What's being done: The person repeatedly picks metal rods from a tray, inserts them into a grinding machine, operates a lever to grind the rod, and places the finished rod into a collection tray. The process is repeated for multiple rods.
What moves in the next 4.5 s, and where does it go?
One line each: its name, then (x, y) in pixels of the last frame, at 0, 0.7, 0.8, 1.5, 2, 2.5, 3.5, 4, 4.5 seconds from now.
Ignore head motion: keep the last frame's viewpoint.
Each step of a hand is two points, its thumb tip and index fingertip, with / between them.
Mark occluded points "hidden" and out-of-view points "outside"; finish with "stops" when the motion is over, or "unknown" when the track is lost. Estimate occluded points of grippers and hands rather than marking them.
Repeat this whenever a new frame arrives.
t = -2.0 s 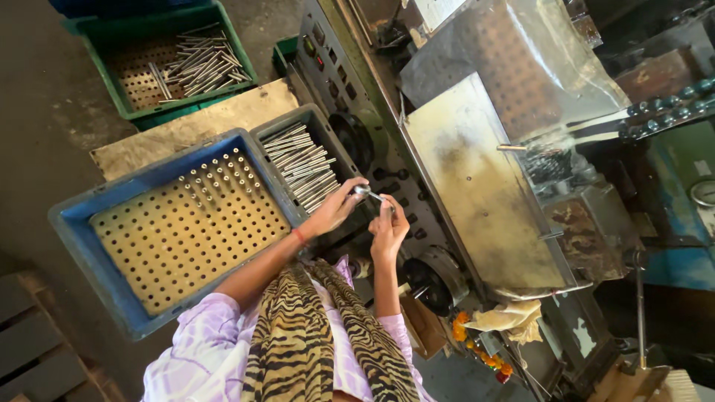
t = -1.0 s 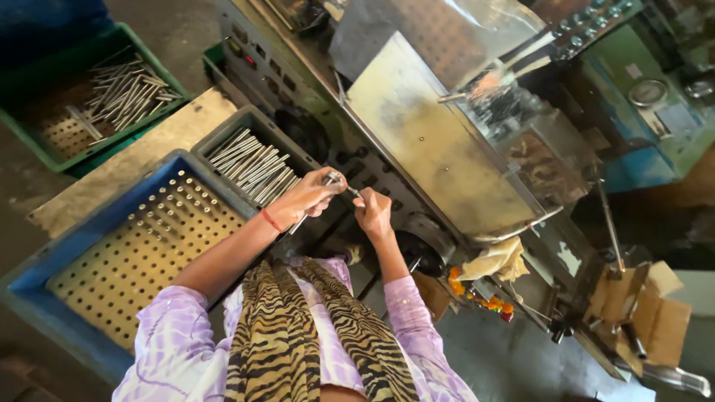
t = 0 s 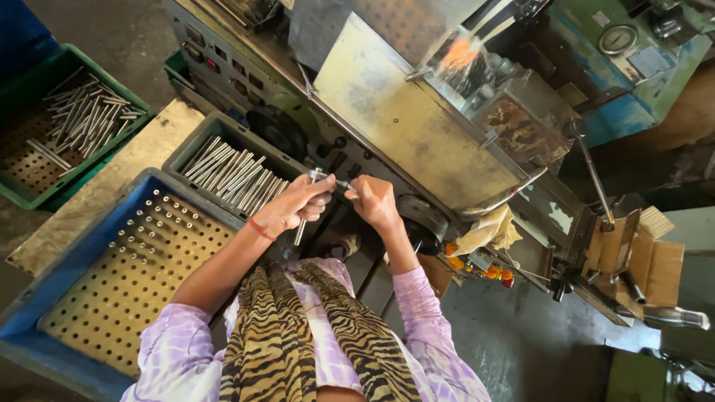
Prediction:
steel rod with clamp collar: (306, 209) (326, 199) (328, 197) (343, 198) (347, 197) (384, 152) (461, 72) (456, 71) (460, 64)
small metal key wrench: (346, 185) (358, 205) (360, 204) (381, 202) (385, 198) hidden hidden hidden hidden
left hand: (333, 178)/(321, 192) (351, 200)/(343, 195) (353, 197)/(345, 195) (370, 188)/(367, 178) (379, 185)/(374, 179) (420, 138)/(417, 136) (478, 41)/(470, 39) (469, 43)/(465, 37) (472, 40)/(465, 32)
right hand: (345, 190)/(355, 187) (358, 210)/(359, 200) (361, 208)/(361, 199) (380, 214)/(381, 216) (392, 207)/(389, 215) (460, 169)/(463, 169) (617, 201)/(602, 215) (617, 203)/(602, 216) (608, 209)/(595, 221)

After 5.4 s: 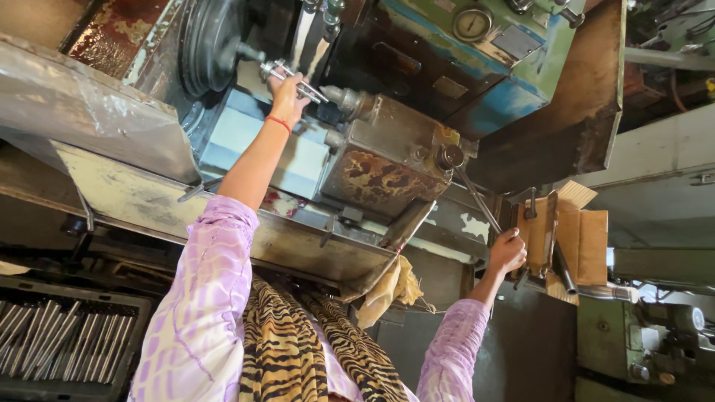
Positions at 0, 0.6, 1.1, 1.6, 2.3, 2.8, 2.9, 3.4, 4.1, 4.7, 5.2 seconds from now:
steel rod with clamp collar: (290, 87) (279, 82) (275, 81) (278, 72) (170, 207) (102, 306) (110, 314) (44, 379) outside (45, 401) (19, 389)
yellowed splash guard panel: (227, 217) (227, 217) (227, 217) (227, 217) (242, 226) (237, 211) stops
small metal snap gauge: hidden hidden hidden hidden hidden (237, 255) (154, 306) (76, 377) (91, 382) (102, 390) (323, 214)
left hand: (303, 71)/(285, 59) (291, 66)/(265, 55) (285, 57)/(261, 50) (276, 38)/(268, 45) (177, 219)/(166, 239) (50, 291)/(57, 266) (45, 302)/(53, 277) (31, 371)/(28, 358) outside outside outside
right hand: (518, 225)/(508, 237) (518, 224)/(507, 238) (508, 237)/(502, 245) (454, 301)/(461, 301) (386, 249)/(392, 248) (226, 254)/(225, 255) (158, 300)/(159, 300) (59, 372)/(83, 377) (81, 379)/(104, 380) (100, 390)/(115, 384) (307, 209)/(315, 211)

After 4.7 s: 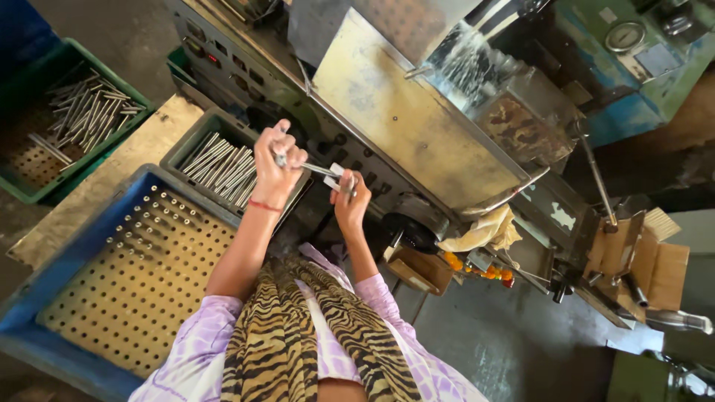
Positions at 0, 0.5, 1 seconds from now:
steel rod with clamp collar: (307, 166) (280, 162) (287, 155)
small metal snap gauge: (336, 176) (491, 126) hidden
left hand: (283, 136)/(288, 134) (274, 128)/(274, 137) (308, 142)/(298, 161)
right hand: (343, 171)/(338, 181) (482, 119)/(484, 124) (336, 160)/(332, 166)

